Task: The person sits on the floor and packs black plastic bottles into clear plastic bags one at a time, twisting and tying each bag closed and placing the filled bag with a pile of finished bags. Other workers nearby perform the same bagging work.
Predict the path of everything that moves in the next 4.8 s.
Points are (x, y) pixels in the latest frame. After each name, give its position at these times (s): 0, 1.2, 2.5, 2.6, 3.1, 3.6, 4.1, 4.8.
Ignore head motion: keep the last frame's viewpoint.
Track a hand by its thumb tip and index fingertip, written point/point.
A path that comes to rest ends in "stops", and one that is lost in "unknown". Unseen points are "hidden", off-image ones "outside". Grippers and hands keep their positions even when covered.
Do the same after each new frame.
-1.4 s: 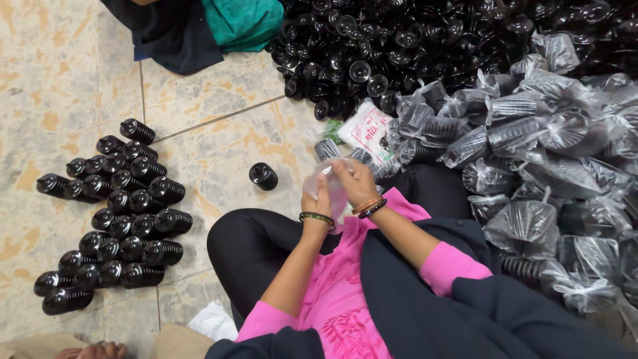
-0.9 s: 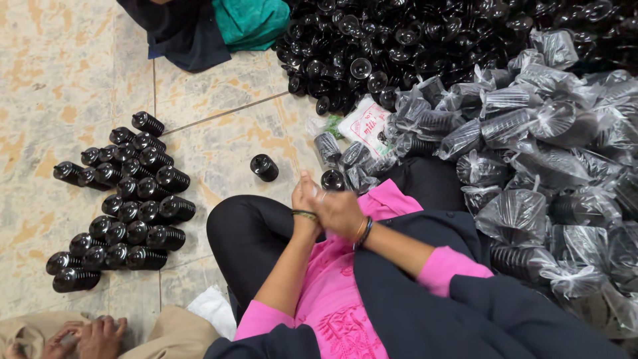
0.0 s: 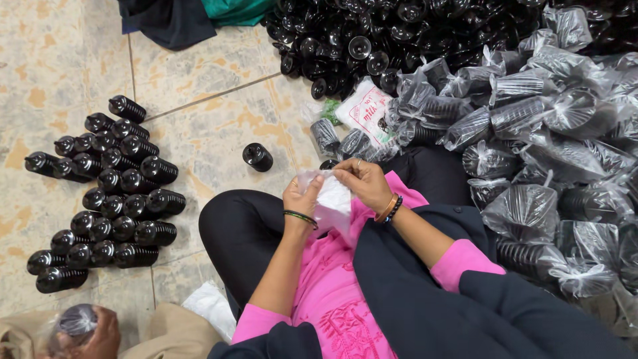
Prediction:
bunch of clear plastic bags: (329, 202) (330, 211) (340, 213) (337, 211) (295, 265) (320, 201) (320, 202) (318, 197)
clear plastic bag: hidden hidden hidden hidden (335, 249) (328, 178) (326, 185) (322, 175)
left hand: (320, 176)/(319, 176) (325, 183)/(323, 182) (329, 180)/(334, 188) (322, 184)/(332, 189) (313, 228)/(311, 234) (326, 158)/(324, 161) (322, 168)/(321, 173) (312, 144)/(313, 150)
right hand: (339, 173)/(337, 174) (337, 178)/(335, 179) (341, 171)/(340, 178) (343, 170)/(345, 178) (358, 229)/(355, 228) (338, 156)/(343, 165) (342, 178)/(343, 178) (327, 149)/(328, 151)

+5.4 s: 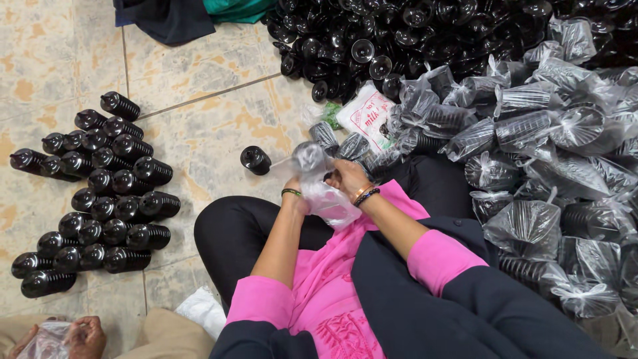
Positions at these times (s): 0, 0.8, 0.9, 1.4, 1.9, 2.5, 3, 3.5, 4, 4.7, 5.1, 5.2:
black ribbed plastic stack: (310, 160) (338, 217) (345, 187) (337, 195) (330, 207) (335, 191) (340, 196) (337, 204) (338, 204) (335, 194) (328, 201) (328, 202)
bunch of clear plastic bags: (331, 204) (304, 229) (305, 231) (304, 228) (308, 237) (304, 236) (295, 232) (327, 234) (333, 241) (332, 227) stops
clear plastic bag: (311, 165) (334, 211) (340, 186) (333, 192) (326, 206) (333, 196) (335, 200) (334, 210) (336, 209) (335, 198) (330, 203) (330, 204)
left hand: (302, 164)/(316, 169) (315, 183)/(323, 183) (316, 188)/(323, 184) (320, 190)/(313, 192) (327, 182)/(328, 186) (316, 204)/(319, 198) (309, 204)/(313, 199) (326, 186)/(331, 191) (336, 202)/(331, 200) (332, 190)/(323, 193) (330, 189)/(326, 185) (331, 191)/(327, 188)
right hand: (328, 151)/(327, 159) (346, 168)/(342, 174) (351, 165)/(347, 170) (347, 180)/(354, 183) (331, 205)/(330, 203) (355, 192)/(360, 189) (360, 188)/(365, 185) (337, 214)/(337, 213) (338, 189)/(338, 188) (336, 191)/(340, 189) (337, 195)/(336, 192) (338, 196)/(336, 193)

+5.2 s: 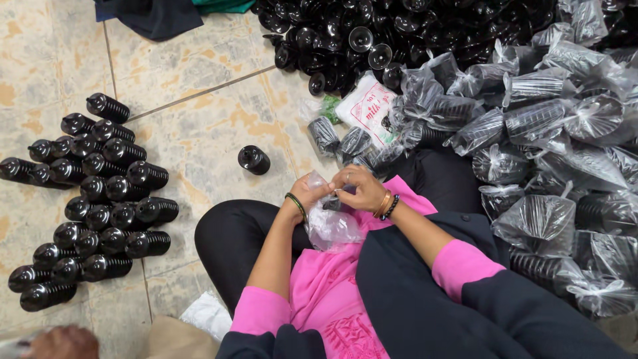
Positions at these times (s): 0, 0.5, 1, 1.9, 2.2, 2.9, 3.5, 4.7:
black ribbed plastic stack: (331, 201) (345, 199) (335, 194) (334, 177) (331, 189) (330, 180) stops
bunch of clear plastic bags: (332, 227) (339, 226) (340, 220) (332, 212) (332, 226) (328, 216) (334, 216) (337, 215)
clear plastic bag: (331, 199) (343, 196) (334, 192) (334, 177) (331, 187) (330, 180) stops
left hand: (331, 186)/(327, 182) (336, 191)/(337, 185) (334, 183)/(331, 180) (320, 175)/(318, 176) (331, 185)/(326, 183) (331, 185)/(330, 182) (333, 180)/(328, 179) (328, 174)/(323, 174)
right hand: (339, 192)/(337, 189) (341, 183)/(342, 184) (336, 182)/(336, 174) (344, 170)/(348, 171) (337, 185)/(338, 182) (334, 182)/(332, 179) (336, 188)/(337, 185) (334, 181)/(336, 177)

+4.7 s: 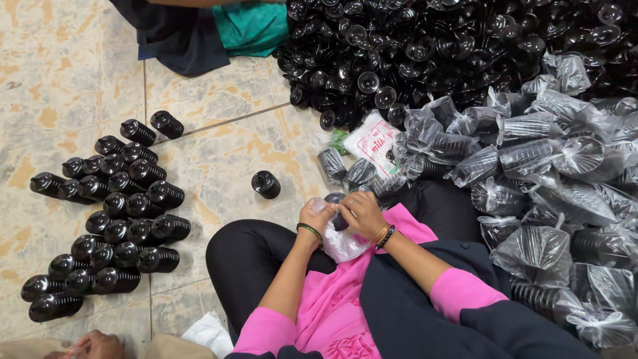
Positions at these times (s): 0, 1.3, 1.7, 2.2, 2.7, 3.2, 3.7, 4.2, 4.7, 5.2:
black ribbed plastic stack: (265, 184) (270, 184) (328, 194) (331, 193) stops
bunch of clear plastic bags: (342, 244) (263, 212) (312, 228) (327, 216) (336, 238) (300, 292) (292, 284) (313, 226) (287, 260) (318, 220)
clear plastic bag: hidden hidden hidden hidden hidden (343, 258) (330, 226) (328, 200) (328, 231) (324, 191)
left hand: (335, 204)/(330, 203) (284, 194)/(262, 173) (330, 204)/(312, 177) (318, 188)/(316, 179) (319, 196)/(319, 202) (318, 256)/(310, 269) (312, 223)/(306, 220) (317, 193)/(311, 198) (297, 206)/(301, 208) (312, 180)/(314, 178)

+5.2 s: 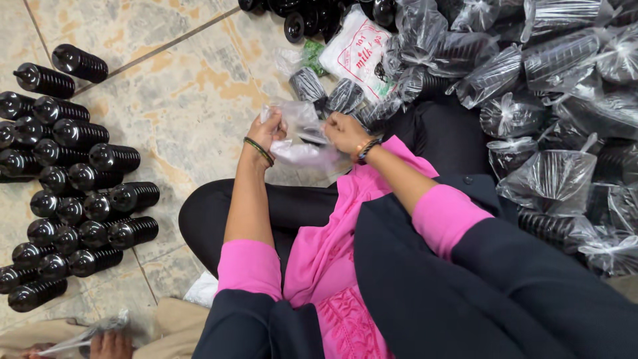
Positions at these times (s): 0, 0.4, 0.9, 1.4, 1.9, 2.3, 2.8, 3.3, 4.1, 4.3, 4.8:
black ribbed plastic stack: (313, 133) (313, 133) (305, 137) (311, 152) (325, 153) (343, 175) (336, 182) (332, 168) (340, 178) (337, 175) (320, 162)
bunch of clear plastic bags: (299, 155) (298, 161) (291, 161) (309, 182) (304, 174) (318, 200) (328, 189) (330, 177) (327, 186) (326, 184) (330, 178)
clear plastic bag: (301, 120) (308, 122) (304, 137) (303, 143) (318, 137) (333, 150) (331, 160) (325, 149) (329, 159) (327, 156) (314, 143)
left hand: (284, 108)/(286, 105) (289, 115)/(289, 104) (289, 127)/(284, 125) (291, 103)/(294, 104) (290, 124)/(290, 128) (321, 144)/(320, 144) (324, 139)/(314, 144) (317, 134)/(309, 139) (317, 140)/(310, 142) (315, 142)/(310, 142) (312, 135)/(308, 140)
right hand: (316, 120)/(319, 122) (327, 107)/(332, 102) (322, 137)/(322, 130) (312, 109)/(312, 109) (338, 128)/(343, 125) (325, 139)/(326, 133) (322, 157)/(317, 141) (323, 148)/(326, 143) (315, 140)/(321, 137) (317, 139)/(320, 136) (316, 144)/(316, 135)

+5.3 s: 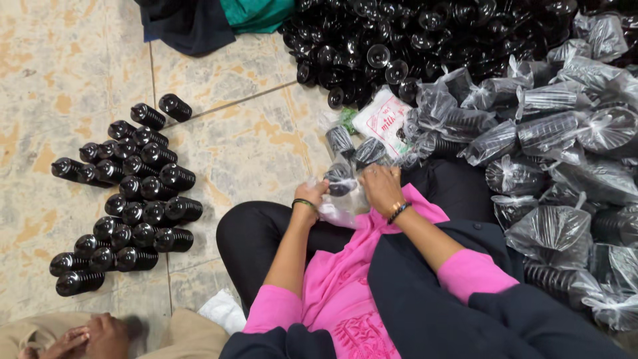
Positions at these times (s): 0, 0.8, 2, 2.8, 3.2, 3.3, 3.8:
black ribbed plastic stack: (339, 179) (349, 198) (346, 190) (374, 163) hidden hidden hidden
bunch of clear plastic bags: (336, 212) (345, 226) (353, 219) (343, 220) (333, 225) (320, 226) (226, 186)
clear plastic bag: (339, 181) (348, 197) (346, 190) (374, 163) hidden hidden hidden
left hand: (327, 177)/(324, 183) (344, 188)/(340, 187) (340, 181)/(336, 183) (336, 176)/(333, 182) (328, 178)/(326, 182) (314, 177)/(313, 179) (215, 144)/(200, 138)
right hand: (357, 181)/(360, 178) (346, 187)/(345, 185) (345, 190)/(346, 183) (400, 152)/(392, 149) (511, 116)/(520, 112) (508, 117)/(520, 109) (312, 197)/(320, 195)

